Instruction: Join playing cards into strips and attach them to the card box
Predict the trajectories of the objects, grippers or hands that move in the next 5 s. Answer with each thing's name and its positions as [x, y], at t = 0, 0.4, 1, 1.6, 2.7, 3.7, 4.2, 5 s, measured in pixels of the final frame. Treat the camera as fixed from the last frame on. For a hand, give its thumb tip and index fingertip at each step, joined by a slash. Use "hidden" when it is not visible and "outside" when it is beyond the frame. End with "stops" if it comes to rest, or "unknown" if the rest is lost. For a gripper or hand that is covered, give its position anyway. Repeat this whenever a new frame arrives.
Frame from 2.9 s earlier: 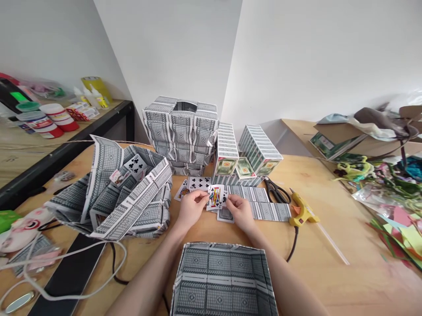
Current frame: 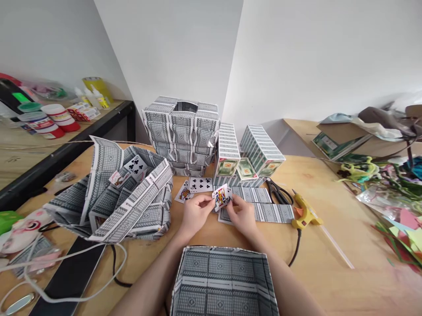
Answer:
jack playing card: [222, 197] [222, 197] [222, 199] [219, 199] [217, 202] [217, 204] [211, 211] [208, 207]
playing card with gray patterned back: [226, 216] [226, 216] [226, 216] [215, 223] stops
left hand: [214, 201]/[216, 203] [216, 202]/[218, 204] [216, 204]/[217, 206] [213, 201]/[214, 202] [211, 200]/[214, 187] [211, 200]/[215, 190] [216, 202]/[214, 204] [213, 198]/[213, 197]
right hand: [230, 201]/[226, 203] [231, 201]/[226, 197] [229, 199]/[227, 206] [228, 196]/[215, 199] [224, 201]/[222, 200] [224, 201]/[221, 202] [218, 205]/[221, 210] [216, 211]/[218, 224]

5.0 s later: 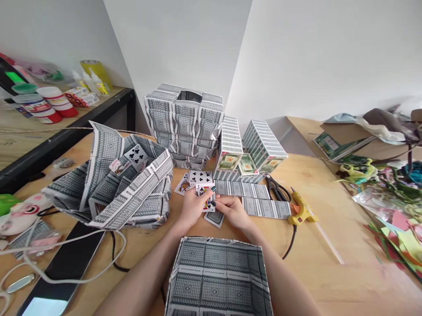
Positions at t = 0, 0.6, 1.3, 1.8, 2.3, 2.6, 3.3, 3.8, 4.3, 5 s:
jack playing card: [207, 200] [208, 201] [208, 202] [206, 200] [208, 202] [214, 194] [216, 200] [216, 204] [216, 209] [214, 208]
left hand: [212, 191]/[212, 190] [213, 190]/[211, 188] [212, 190]/[210, 190] [210, 187]/[208, 188] [214, 191]/[214, 188] [207, 186]/[211, 188] [211, 193]/[216, 188] [210, 194]/[216, 194] [212, 197]/[218, 198] [214, 195]/[217, 198]
right hand: [215, 204]/[217, 217] [215, 204]/[214, 216] [214, 204]/[217, 211] [215, 204]/[215, 207] [216, 204]/[215, 206] [221, 196]/[218, 199] [224, 195]/[222, 194] [225, 197]/[224, 194] [222, 197]/[223, 203] [218, 198]/[217, 204]

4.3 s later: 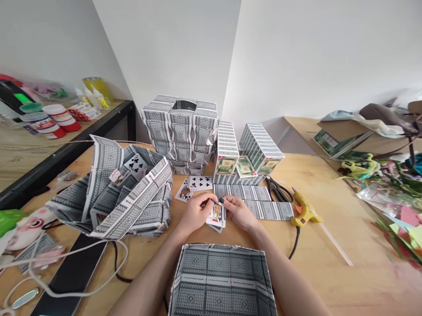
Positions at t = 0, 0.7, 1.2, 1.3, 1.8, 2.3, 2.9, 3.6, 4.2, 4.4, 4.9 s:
jack playing card: [217, 213] [215, 213] [215, 211] [216, 212] [216, 209] [217, 210] [216, 214] [213, 210] [217, 215] [217, 213] [216, 196]
left hand: [212, 202]/[218, 202] [214, 200]/[217, 203] [176, 237]/[182, 232] [155, 260]/[157, 259] [135, 264]/[121, 263] [185, 231]/[187, 249] [220, 199]/[209, 208] [215, 196]/[209, 204] [215, 200]/[207, 210] [216, 196]/[209, 206] [214, 196]/[211, 197]
right hand: [222, 201]/[223, 207] [218, 202]/[218, 208] [223, 202]/[222, 208] [223, 202]/[222, 208] [225, 201]/[222, 207] [225, 201]/[221, 205] [223, 201]/[221, 205] [218, 200]/[217, 204] [218, 203]/[217, 210] [220, 199]/[220, 206] [222, 197]/[222, 197]

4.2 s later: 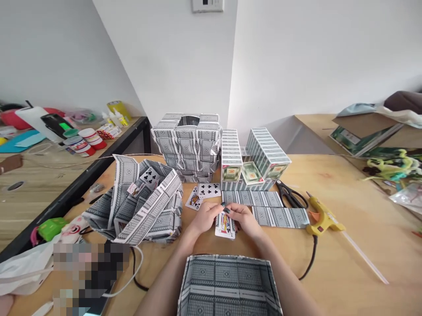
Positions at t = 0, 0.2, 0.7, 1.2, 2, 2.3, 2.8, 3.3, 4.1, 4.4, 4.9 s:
jack playing card: [225, 223] [225, 220] [223, 203] [222, 203] [221, 206] [222, 207] [222, 207] [223, 210] [223, 219] stops
left hand: [223, 208]/[216, 218] [223, 204]/[218, 214] [221, 203]/[219, 204] [215, 198]/[216, 203] [214, 201]/[218, 200] [215, 203]/[219, 204] [216, 203]/[222, 199] [217, 204]/[223, 201] [220, 207]/[223, 211] [223, 204]/[223, 209] [221, 204]/[221, 207]
right hand: [225, 211]/[225, 218] [227, 207]/[228, 213] [229, 205]/[229, 205] [229, 203]/[233, 204] [227, 204]/[230, 206] [228, 206]/[227, 204] [229, 208]/[226, 201] [229, 207]/[227, 203] [227, 207]/[221, 215] [227, 208]/[223, 213] [227, 210]/[223, 212]

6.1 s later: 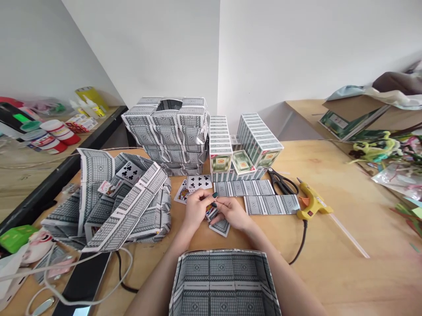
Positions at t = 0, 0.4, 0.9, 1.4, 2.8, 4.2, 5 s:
jack playing card: [212, 212] [214, 211] [215, 210] [215, 209] [209, 208] [217, 195] [217, 201]
left hand: [214, 196]/[212, 201] [214, 195]/[213, 202] [215, 196]/[212, 205] [214, 195]/[211, 203] [213, 193]/[214, 197] [211, 194]/[213, 182] [211, 194]/[221, 186]
right hand: [213, 203]/[208, 208] [214, 200]/[210, 209] [214, 202]/[217, 211] [216, 204]/[210, 208] [214, 208]/[204, 205] [221, 196]/[218, 191] [219, 201]/[218, 196]

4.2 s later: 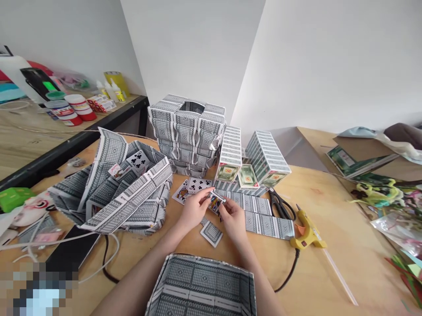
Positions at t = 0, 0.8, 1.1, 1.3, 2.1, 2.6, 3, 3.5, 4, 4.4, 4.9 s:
jack playing card: [216, 203] [215, 208] [216, 209] [217, 204] [220, 204] [219, 204] [218, 205] [219, 206] [220, 207] [220, 211] [218, 203]
left hand: [210, 200]/[215, 189] [210, 200]/[222, 194] [210, 200]/[221, 195] [203, 193]/[207, 187] [214, 213]/[212, 216] [212, 214]/[211, 217] [211, 213]/[210, 216] [217, 215]/[214, 215] [222, 219]/[223, 194] [222, 221]/[227, 199] [214, 200]/[217, 192]
right hand: [220, 204]/[217, 198] [217, 209]/[217, 204] [219, 205]/[215, 203] [222, 203]/[218, 204] [224, 199]/[223, 197] [221, 200]/[219, 198] [218, 201]/[217, 197] [221, 200]/[217, 200] [223, 202]/[216, 201] [222, 205]/[216, 205] [211, 214]/[219, 195]

